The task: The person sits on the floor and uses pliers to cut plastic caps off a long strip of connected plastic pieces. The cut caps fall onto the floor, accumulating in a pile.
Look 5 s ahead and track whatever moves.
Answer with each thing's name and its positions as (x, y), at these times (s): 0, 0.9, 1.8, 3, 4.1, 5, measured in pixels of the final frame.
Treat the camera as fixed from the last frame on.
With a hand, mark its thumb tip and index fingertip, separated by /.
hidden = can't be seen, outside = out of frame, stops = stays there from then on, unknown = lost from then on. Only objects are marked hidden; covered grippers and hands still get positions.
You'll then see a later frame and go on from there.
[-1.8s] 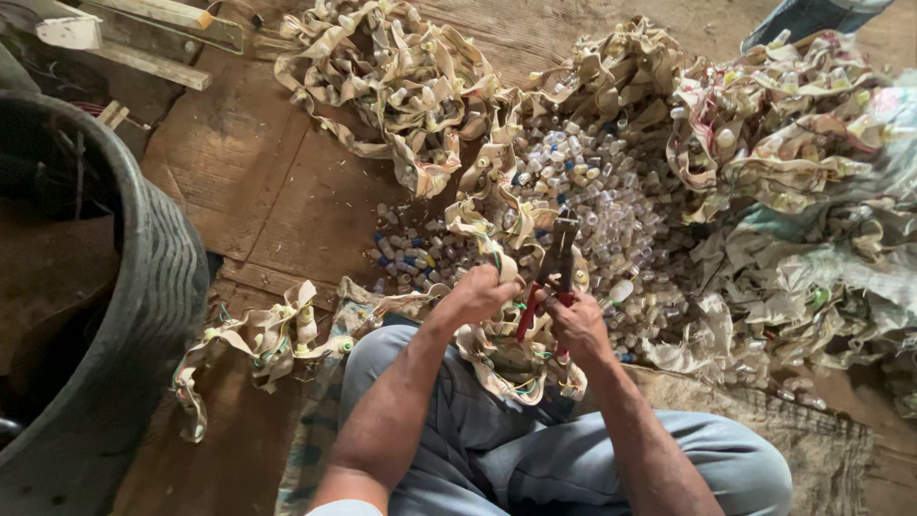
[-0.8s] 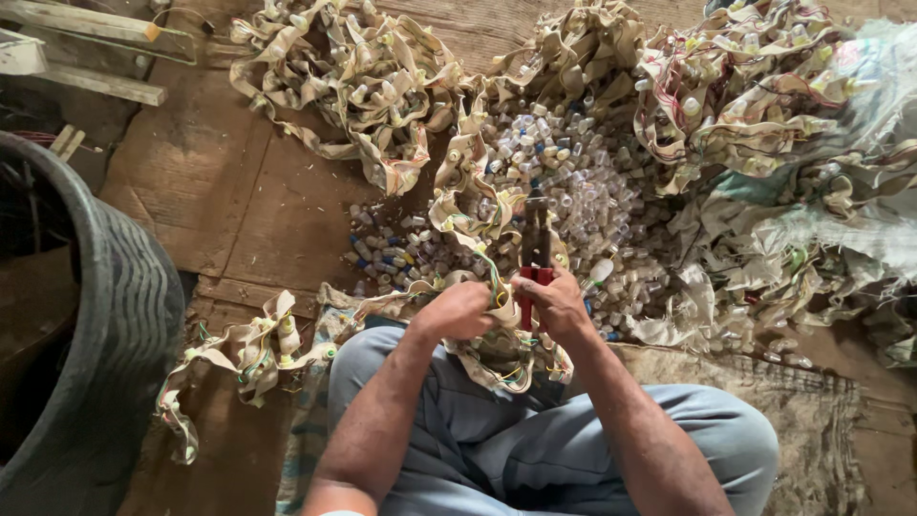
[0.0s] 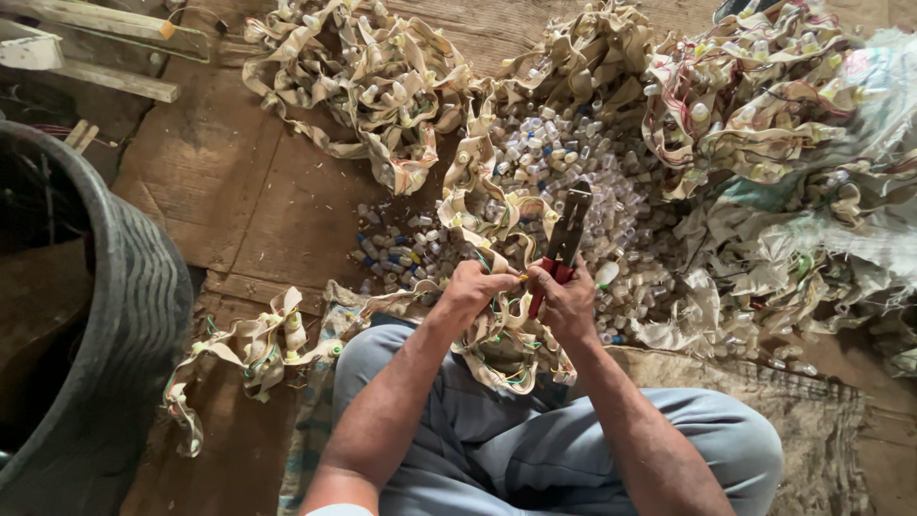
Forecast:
red-handled pliers: (562, 249) (504, 282) (504, 282) (541, 257) (499, 289) (502, 287)
long beige strip with plastic caps: (502, 269) (451, 232) (450, 227) (503, 260) (450, 226) (460, 233)
left hand: (514, 280)/(518, 277) (462, 239)/(462, 233) (465, 243)/(467, 228) (512, 274)/(513, 267) (464, 233)/(458, 228) (477, 247)/(466, 242)
right hand: (534, 268)/(543, 261) (518, 317)/(504, 284) (498, 302)/(505, 314) (519, 282)/(524, 276) (510, 306)/(504, 304) (512, 315)/(514, 305)

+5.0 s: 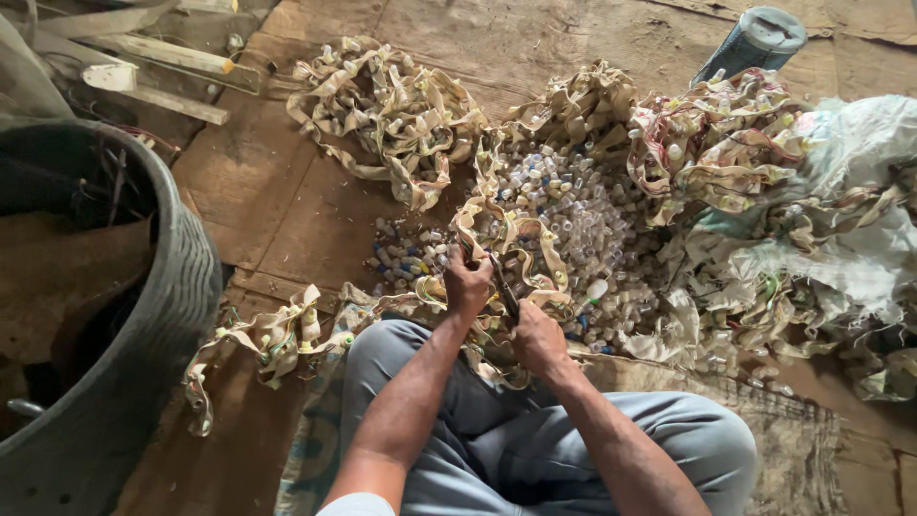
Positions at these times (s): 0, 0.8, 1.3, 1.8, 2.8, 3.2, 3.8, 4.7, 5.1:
red-handled pliers: (507, 297) (530, 300) (534, 282) (537, 294) (537, 288) (547, 274) (509, 298) stops
long beige strip with plastic caps: (471, 244) (472, 256) (493, 263) (515, 278) (498, 267) (476, 251) (455, 243) stops
left hand: (486, 257)/(476, 253) (476, 272)/(476, 259) (501, 276)/(497, 289) (508, 299)/(509, 301) (510, 283)/(504, 280) (489, 262)/(486, 255) (467, 251)/(462, 245) (467, 257)/(459, 248) (462, 262)/(462, 253)
right hand: (515, 323)/(518, 314) (519, 295)/(518, 310) (528, 288)/(524, 288) (530, 281)/(539, 275) (528, 279)/(532, 278) (556, 274)/(550, 275) (529, 337)/(508, 300) (519, 335)/(506, 297) (527, 338)/(503, 299)

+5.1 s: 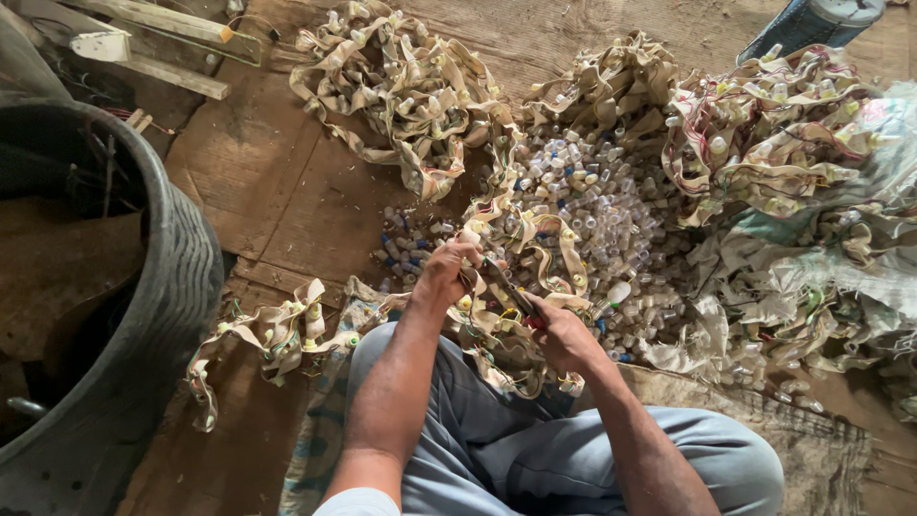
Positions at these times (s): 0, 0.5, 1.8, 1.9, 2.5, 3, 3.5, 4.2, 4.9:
red-handled pliers: (517, 297) (517, 299) (563, 272) (562, 272) (559, 261) (573, 259) (570, 264) (526, 304) (522, 302)
long beige strip with plastic caps: (471, 239) (476, 241) (523, 283) (525, 286) (519, 278) (521, 265) (517, 254) (492, 238) (493, 242)
left hand: (476, 256)/(476, 247) (486, 261)/(493, 250) (513, 312)/(521, 313) (509, 317)/(518, 319) (524, 274)/(523, 277) (532, 274)/(531, 275) (521, 262)/(523, 269) (494, 238)/(498, 237) (495, 250)/(494, 257)
right hand: (541, 337)/(517, 295) (531, 340)/(518, 303) (548, 280)/(541, 274) (543, 285)/(546, 276) (542, 283)/(546, 274) (552, 280)/(562, 270) (554, 273)/(561, 266) (520, 326)/(522, 308) (530, 331)/(528, 318)

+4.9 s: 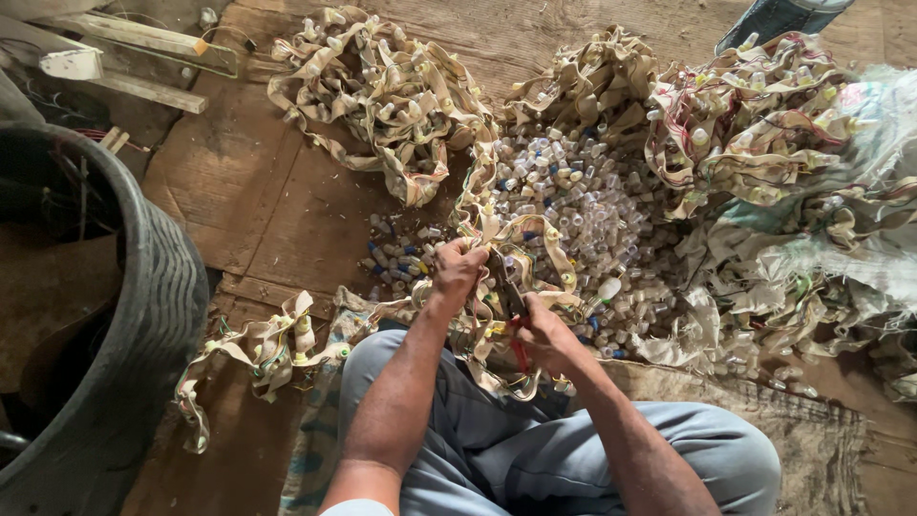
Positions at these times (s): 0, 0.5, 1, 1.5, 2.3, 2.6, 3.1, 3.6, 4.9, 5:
red-handled pliers: (512, 302) (515, 307) (515, 301) (529, 293) (549, 285) (553, 286) (558, 290) (555, 274) (535, 293) (530, 295)
long beige strip with plastic caps: (480, 244) (476, 252) (481, 250) (465, 245) (480, 255) (479, 251) (521, 283) (519, 265) (481, 235) (482, 235)
left hand: (482, 251)/(482, 258) (475, 264)/(472, 270) (483, 256)/(486, 257) (458, 257)/(456, 240) (476, 267)/(477, 262) (474, 250)/(481, 232) (507, 314)/(518, 302) (525, 279)/(532, 284) (493, 240)/(495, 237) (493, 239)/(495, 237)
right hand: (521, 331)/(518, 318) (521, 335)/(523, 307) (499, 315)/(509, 334) (516, 304)/(521, 310) (533, 289)/(528, 265) (531, 286)/(527, 275) (539, 277)/(541, 279) (532, 292)/(542, 276) (535, 308)/(530, 311) (533, 312)/(531, 294)

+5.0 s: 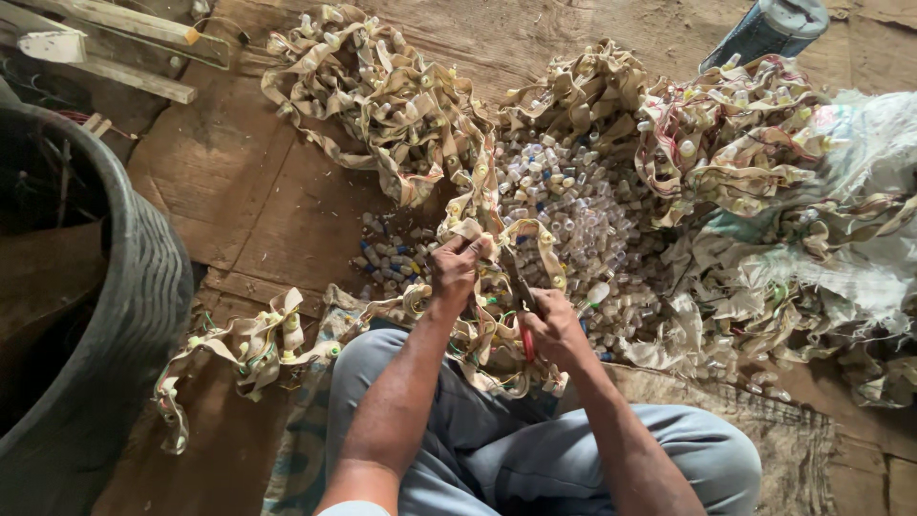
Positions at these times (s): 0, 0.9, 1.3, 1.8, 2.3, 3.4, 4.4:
red-handled pliers: (520, 295) (517, 292) (516, 292) (521, 293) (534, 288) (555, 277) (553, 289)
long beige strip with plastic caps: (474, 235) (477, 238) (478, 239) (477, 239) (491, 244) (500, 263) (469, 247)
left hand: (486, 239)/(488, 237) (492, 248)/(488, 240) (495, 247)/(491, 239) (488, 243)/(492, 238) (491, 264)/(498, 257) (516, 277)/(519, 278) (487, 253)/(488, 256)
right hand: (523, 312)/(521, 294) (517, 316)/(514, 286) (513, 312)/(511, 279) (506, 301)/(514, 326) (526, 291)/(525, 304) (533, 282)/(547, 271) (549, 297)/(551, 287)

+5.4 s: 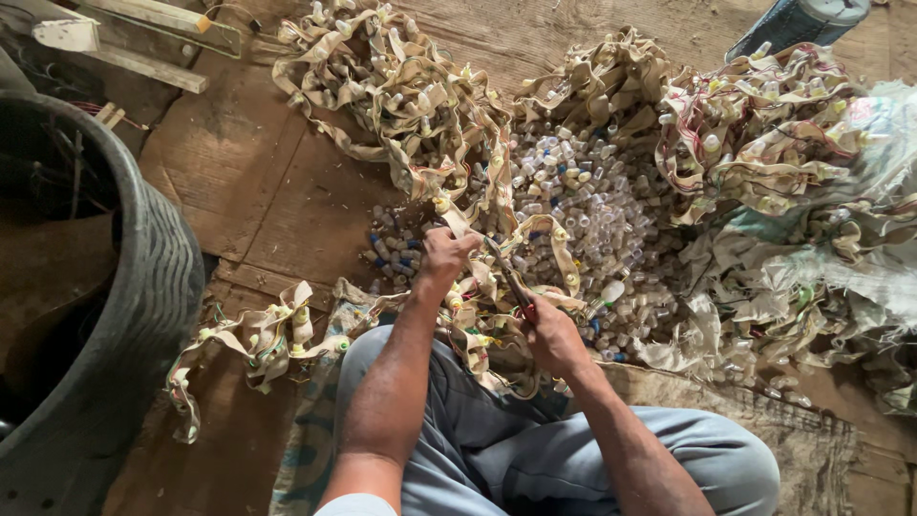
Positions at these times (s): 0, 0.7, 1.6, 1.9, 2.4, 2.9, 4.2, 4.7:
red-handled pliers: (516, 288) (518, 291) (536, 278) (536, 281) (572, 268) (577, 262) (514, 289) (514, 288)
long beige strip with plastic caps: (460, 229) (467, 233) (465, 229) (475, 224) (533, 271) (522, 267) (464, 234) (464, 229)
left hand: (476, 238)/(475, 244) (477, 247)/(472, 249) (470, 237)/(472, 227) (470, 227)/(477, 224) (527, 282)/(529, 266) (530, 272)/(527, 272) (480, 234)/(471, 237) (480, 241)/(471, 243)
right hand: (519, 322)/(520, 293) (525, 320)/(527, 290) (526, 295)/(532, 308) (526, 290)/(519, 287) (549, 276)/(552, 277) (552, 278)/(565, 262) (520, 323)/(510, 290) (519, 322)/(516, 288)

